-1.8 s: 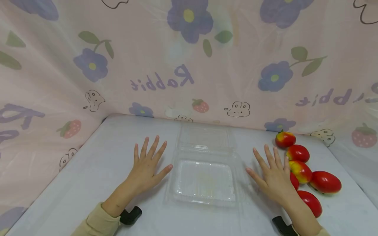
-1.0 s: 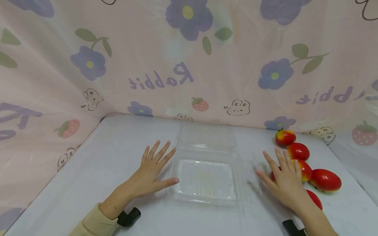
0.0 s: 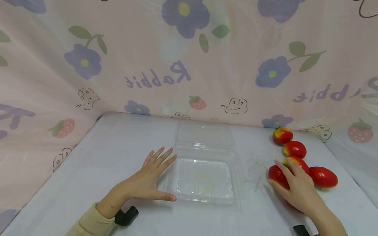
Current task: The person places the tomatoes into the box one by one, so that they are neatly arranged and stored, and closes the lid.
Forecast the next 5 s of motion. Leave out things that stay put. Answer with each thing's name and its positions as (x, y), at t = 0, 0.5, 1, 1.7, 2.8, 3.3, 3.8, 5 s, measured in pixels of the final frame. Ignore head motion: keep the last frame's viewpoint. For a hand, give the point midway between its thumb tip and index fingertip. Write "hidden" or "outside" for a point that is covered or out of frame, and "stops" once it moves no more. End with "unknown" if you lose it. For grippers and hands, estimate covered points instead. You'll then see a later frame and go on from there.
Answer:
red and yellow tomato: (280, 176) (280, 176) (272, 170) (259, 159) (241, 154) (234, 154) (221, 155) (202, 154)
right hand: (275, 175) (274, 178) (269, 172) (258, 161) (243, 155) (236, 155) (221, 157) (201, 154)

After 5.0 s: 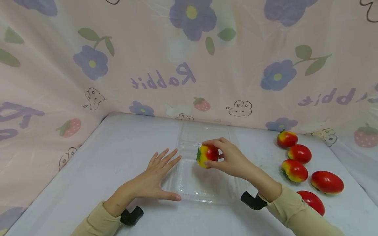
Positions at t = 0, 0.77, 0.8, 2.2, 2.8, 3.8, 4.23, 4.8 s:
red and yellow tomato: (207, 156) (193, 163) stops
right hand: (206, 155) (194, 162) (193, 162) (209, 157) (226, 155) (249, 161) (257, 164) (272, 171)

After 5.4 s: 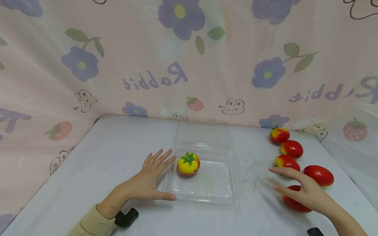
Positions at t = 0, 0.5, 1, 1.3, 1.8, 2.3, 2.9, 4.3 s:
red and yellow tomato: (298, 199) (298, 199) (298, 199) (298, 198) (298, 199) (293, 192) (279, 179) (235, 158)
right hand: (275, 180) (286, 188) (292, 193) (295, 197) (296, 199) (289, 195) (276, 181) (235, 159)

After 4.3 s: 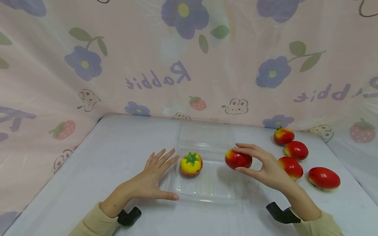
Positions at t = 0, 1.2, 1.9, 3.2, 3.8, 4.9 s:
red and yellow tomato: (239, 159) (220, 163) (216, 166) (218, 173) stops
right hand: (238, 160) (217, 165) (212, 171) (233, 169) (244, 168) (264, 170)

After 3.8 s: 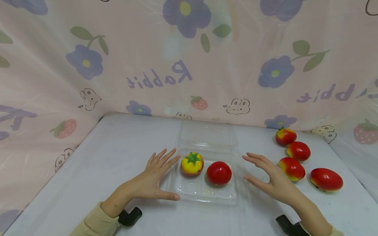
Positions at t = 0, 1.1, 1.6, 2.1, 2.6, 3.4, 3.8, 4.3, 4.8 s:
red and yellow tomato: (292, 168) (292, 168) (292, 168) (284, 169) (286, 169) (273, 163) (267, 160) (259, 159) (253, 158)
right hand: (246, 168) (266, 171) (273, 172) (280, 174) (284, 173) (274, 165) (268, 163) (261, 161) (255, 161)

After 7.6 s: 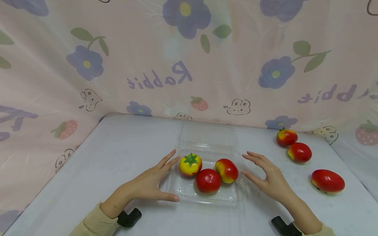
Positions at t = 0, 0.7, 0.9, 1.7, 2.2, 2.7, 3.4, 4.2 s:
red and yellow tomato: (328, 181) (328, 181) (328, 181) (328, 181) (328, 181) (327, 182) (326, 180) (315, 172)
right hand: (246, 165) (268, 162) (275, 163) (297, 171) (314, 175) (322, 181) (324, 180) (313, 173)

